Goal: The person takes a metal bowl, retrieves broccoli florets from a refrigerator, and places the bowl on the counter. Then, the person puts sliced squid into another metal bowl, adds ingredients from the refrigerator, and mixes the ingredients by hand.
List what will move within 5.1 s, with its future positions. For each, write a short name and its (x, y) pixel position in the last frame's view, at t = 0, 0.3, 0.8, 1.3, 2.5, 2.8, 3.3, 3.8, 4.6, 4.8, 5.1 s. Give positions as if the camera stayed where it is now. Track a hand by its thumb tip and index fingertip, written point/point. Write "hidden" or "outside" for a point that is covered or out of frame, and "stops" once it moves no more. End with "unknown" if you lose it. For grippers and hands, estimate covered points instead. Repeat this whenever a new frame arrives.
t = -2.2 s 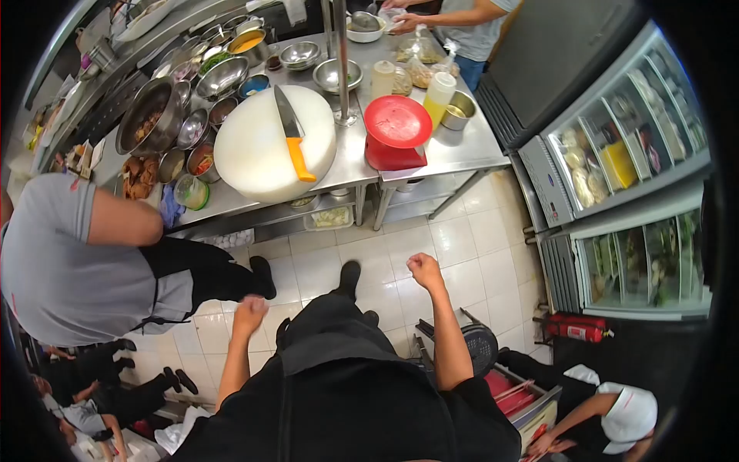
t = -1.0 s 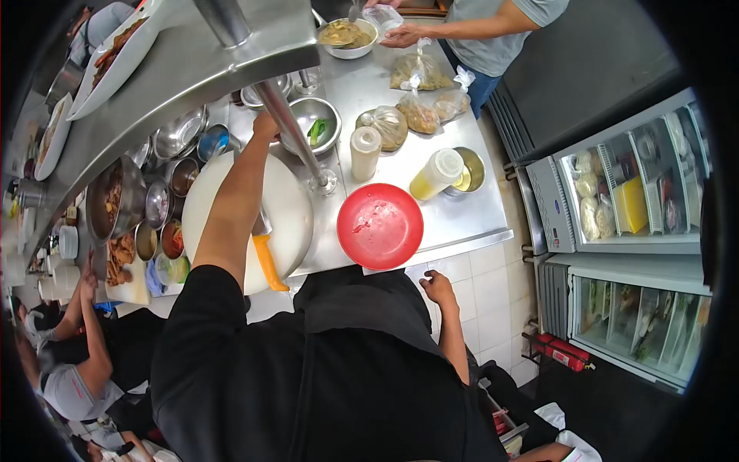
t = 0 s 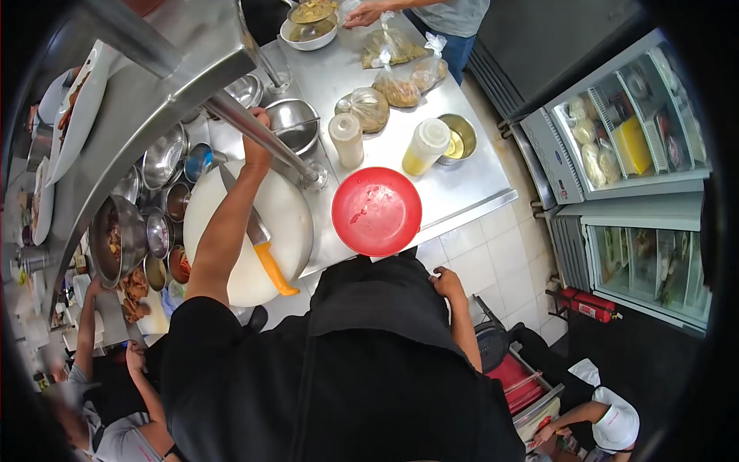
small metal bowl: (290, 125) (265, 108) (373, 141) (498, 199) (537, 276) (539, 278) (549, 286) (579, 273) stops
glass refrigerator door: (647, 271) (647, 271) (647, 271) (652, 275) (658, 322) (680, 237) (630, 196) stops
left hand: (269, 120)/(267, 122) (245, 120)/(233, 115) (298, 221)/(276, 216) (498, 234)/(488, 216) (530, 282)/(528, 275) (534, 282)/(531, 275) (551, 284)/(544, 279) (580, 267)/(578, 263) stops
right hand: (431, 275)/(437, 268) (450, 270)/(454, 264) (567, 272)/(568, 271) (667, 320)/(662, 326) (643, 334)/(649, 336) (644, 316)/(649, 310) (623, 246)/(615, 244) (605, 263)/(601, 262) (613, 262)/(609, 260) stops

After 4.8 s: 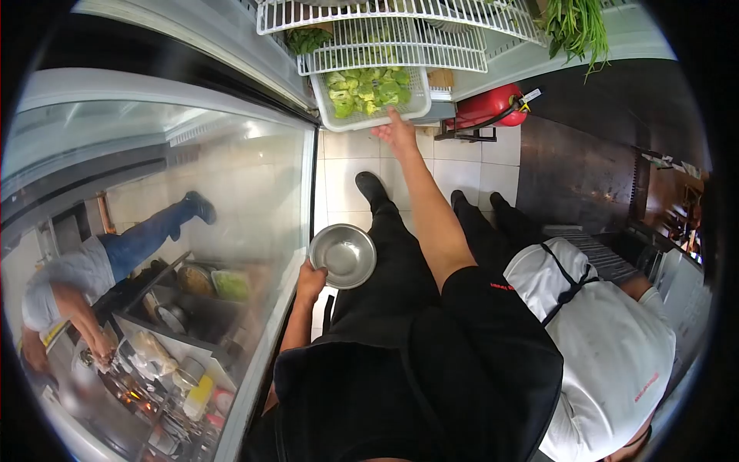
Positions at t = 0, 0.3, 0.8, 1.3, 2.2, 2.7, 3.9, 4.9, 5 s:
small metal bowl: (343, 255) (339, 251) (343, 254) (344, 253) (338, 244) (338, 248) (333, 240) stops
broccoli floret: hidden hidden hidden (392, 98) (336, 231) (339, 237) (332, 227) stops
right hand: (388, 107)/(385, 111) (384, 110)/(380, 115) (401, 100)/(414, 89) (400, 91)/(392, 94) (386, 90)/(388, 77) (379, 58)/(381, 44) (382, 79)/(387, 64) (347, 67)/(351, 53) (354, 74)/(354, 64)

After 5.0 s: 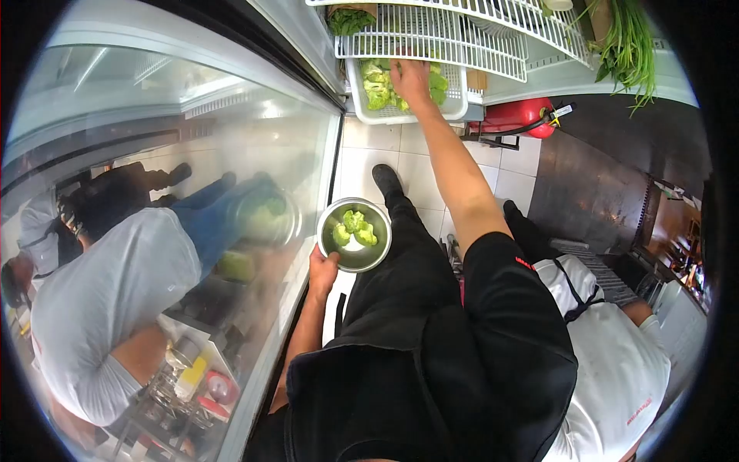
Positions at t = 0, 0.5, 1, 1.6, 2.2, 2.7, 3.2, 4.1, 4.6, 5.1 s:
broccoli floret: hidden hidden hidden hidden hidden hidden hidden (429, 80) (423, 114) (330, 233)
right hand: (393, 65)/(394, 55) (382, 91)/(385, 75) (398, 100)/(408, 89) (362, 229)/(353, 211) (363, 214)/(350, 201) (410, 99)/(413, 96) (451, 95)/(451, 87) (433, 85)/(436, 73) (418, 121)/(426, 113) (419, 117)/(417, 109)

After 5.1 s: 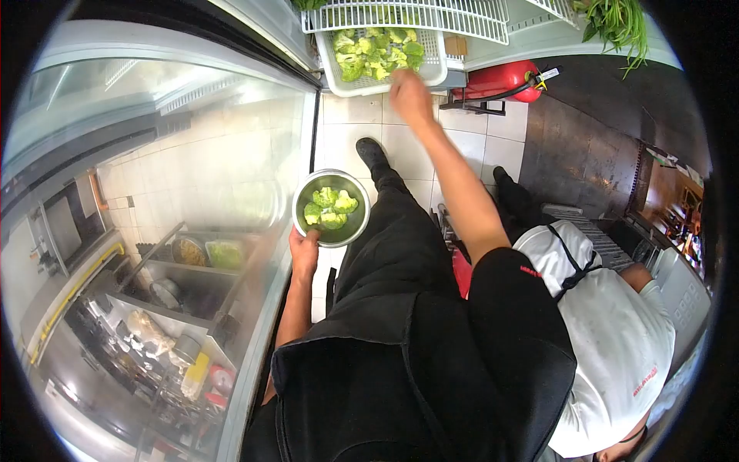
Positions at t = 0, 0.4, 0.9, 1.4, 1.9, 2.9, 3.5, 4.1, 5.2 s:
broccoli floret: hidden (395, 37) (357, 145) (331, 193) hidden hidden hidden hidden hidden
large broccoli floret: hidden hidden hidden hidden hidden (367, 105) (344, 169) (331, 208) (336, 211)
right hand: (394, 84)/(392, 76) (397, 39)/(407, 29) (359, 143)/(363, 133) (398, 40)/(399, 34) (349, 171)/(348, 162) (379, 106)/(381, 94) (362, 171)/(364, 174) (350, 205)/(341, 203) (346, 42)/(335, 30)

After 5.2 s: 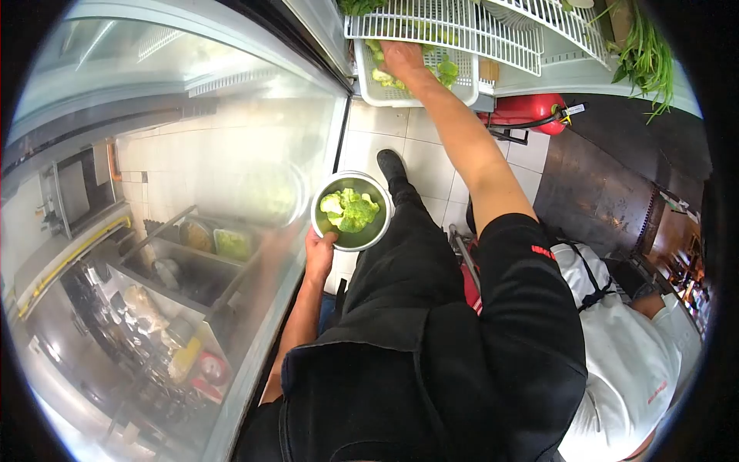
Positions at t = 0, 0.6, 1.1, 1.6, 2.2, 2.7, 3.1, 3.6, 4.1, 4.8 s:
broccoli floret: hidden hidden hidden hidden hidden (416, 82) (428, 88) (355, 187) stops
right hand: (390, 49)/(381, 37) (432, 55)/(443, 48) (414, 48)/(419, 35) (403, 60)/(407, 44) (383, 197)/(379, 172) (416, 68)/(418, 69) (425, 100)/(431, 88) (375, 181)/(358, 169) (407, 60)/(405, 53) (377, 196)/(374, 181)

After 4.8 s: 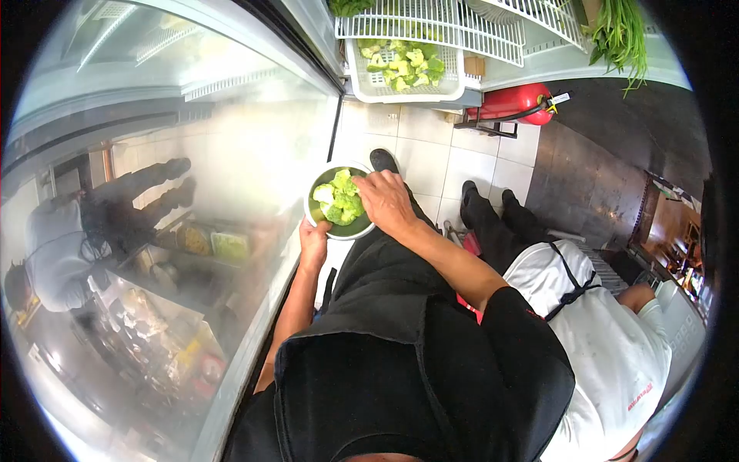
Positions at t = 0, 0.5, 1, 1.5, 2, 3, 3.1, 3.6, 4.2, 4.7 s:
small metal bowl: (342, 201) (352, 206) (347, 201) (344, 200) (328, 205) (208, 394) (209, 391) (214, 387) (203, 398) (203, 398)
small metal bowl: hidden hidden hidden hidden (343, 176) (217, 305) (217, 304) (213, 301) (255, 285) (282, 249)
broccoli floret: hidden hidden (404, 65) (375, 147) (344, 191) hidden hidden hidden hidden hidden
left hand: (330, 220)/(327, 202) (332, 224)/(333, 204) (331, 221)/(329, 203) (330, 221)/(327, 202) (306, 220)/(307, 204) (218, 404)/(216, 403) (218, 403)/(216, 401) (222, 402)/(223, 402) (254, 295)/(253, 283) (269, 265)/(264, 254)
right hand: (363, 191)/(360, 177) (396, 66)/(393, 64) (412, 61)/(408, 61) (384, 137)/(377, 134) (350, 169)/(349, 160) (205, 296)/(200, 288) (205, 297)/(200, 288) (201, 295)/(197, 286) (248, 264)/(244, 250) (402, 75)/(410, 67)

